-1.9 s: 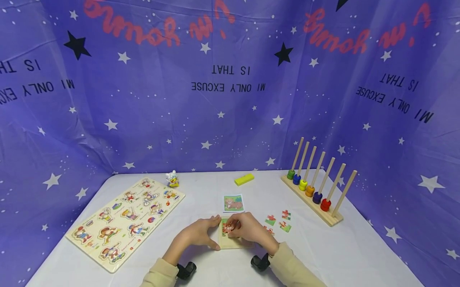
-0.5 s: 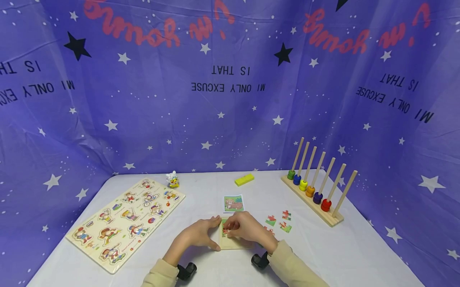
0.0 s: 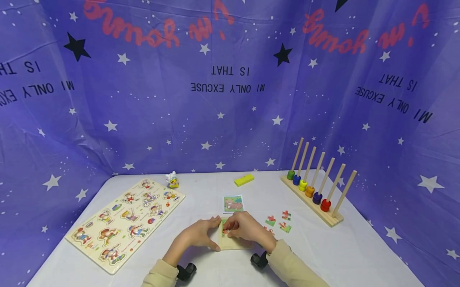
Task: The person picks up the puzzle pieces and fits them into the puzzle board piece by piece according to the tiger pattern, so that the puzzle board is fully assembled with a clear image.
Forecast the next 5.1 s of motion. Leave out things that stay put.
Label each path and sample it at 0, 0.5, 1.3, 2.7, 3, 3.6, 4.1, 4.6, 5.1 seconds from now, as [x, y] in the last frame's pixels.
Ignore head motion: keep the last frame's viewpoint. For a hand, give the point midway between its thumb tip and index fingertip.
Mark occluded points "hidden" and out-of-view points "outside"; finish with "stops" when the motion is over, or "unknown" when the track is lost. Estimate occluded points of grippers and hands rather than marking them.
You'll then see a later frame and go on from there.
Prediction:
orange tiger body puzzle piece: hidden hidden [266, 232] [265, 231] [265, 231] [265, 228] [257, 225] [248, 227] [241, 231]
right hand: [225, 234] [225, 234] [249, 221] [266, 234] [267, 233] [266, 231] [258, 226] [249, 225] [240, 226]

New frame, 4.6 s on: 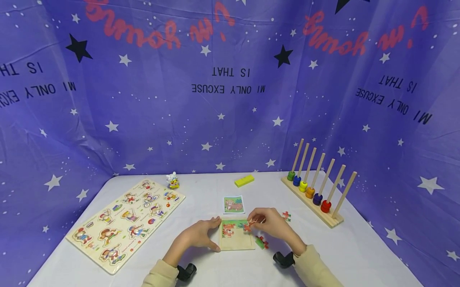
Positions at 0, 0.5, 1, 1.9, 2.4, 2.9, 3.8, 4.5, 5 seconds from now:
orange tiger body puzzle piece: [248, 228] [241, 232] [237, 233] stops
right hand: [249, 225] [240, 227] [234, 228] [231, 229] [231, 236] stops

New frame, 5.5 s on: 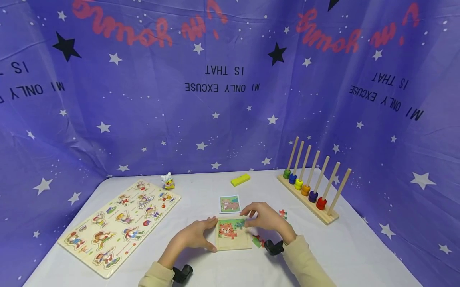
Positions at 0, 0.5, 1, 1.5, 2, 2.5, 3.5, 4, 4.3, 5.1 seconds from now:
tiger tail puzzle piece: [282, 214] [283, 213] [283, 213] [283, 213] [283, 214] [283, 213] [280, 211] [276, 208] [271, 207] [254, 212]
right hand: [242, 222] [264, 212] [279, 214] [280, 215] [281, 217] [283, 216] [279, 214] [276, 209] [269, 207] [252, 212]

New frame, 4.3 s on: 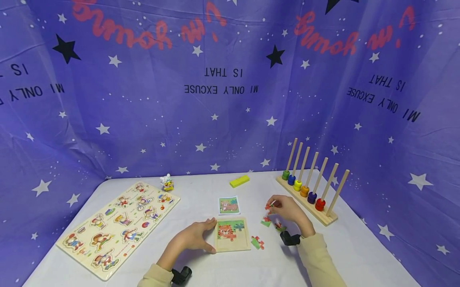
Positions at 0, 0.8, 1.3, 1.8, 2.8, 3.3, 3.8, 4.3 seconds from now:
tiger tail puzzle piece: [270, 208] [253, 213] [245, 221] [239, 231] stops
right hand: [268, 208] [251, 213] [243, 220] [237, 229] [236, 231] stops

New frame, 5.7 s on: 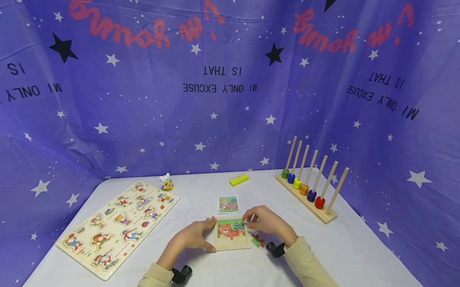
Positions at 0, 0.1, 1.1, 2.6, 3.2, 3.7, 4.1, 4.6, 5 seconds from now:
green corner puzzle piece with tiger paw: hidden hidden [279, 224] [251, 232] [230, 239] [224, 242] stops
right hand: [244, 226] [248, 224] [275, 225] [248, 230] [227, 236] [221, 237] stops

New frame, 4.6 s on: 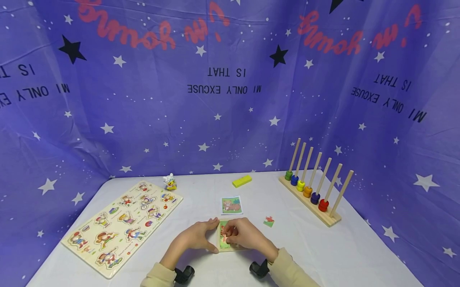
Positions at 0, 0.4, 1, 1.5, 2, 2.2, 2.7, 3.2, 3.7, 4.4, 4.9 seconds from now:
right hand: [224, 239] [225, 239] [225, 240] [224, 240] [226, 240] [227, 239] [226, 239] [225, 240] [227, 240] [249, 234] [257, 243]

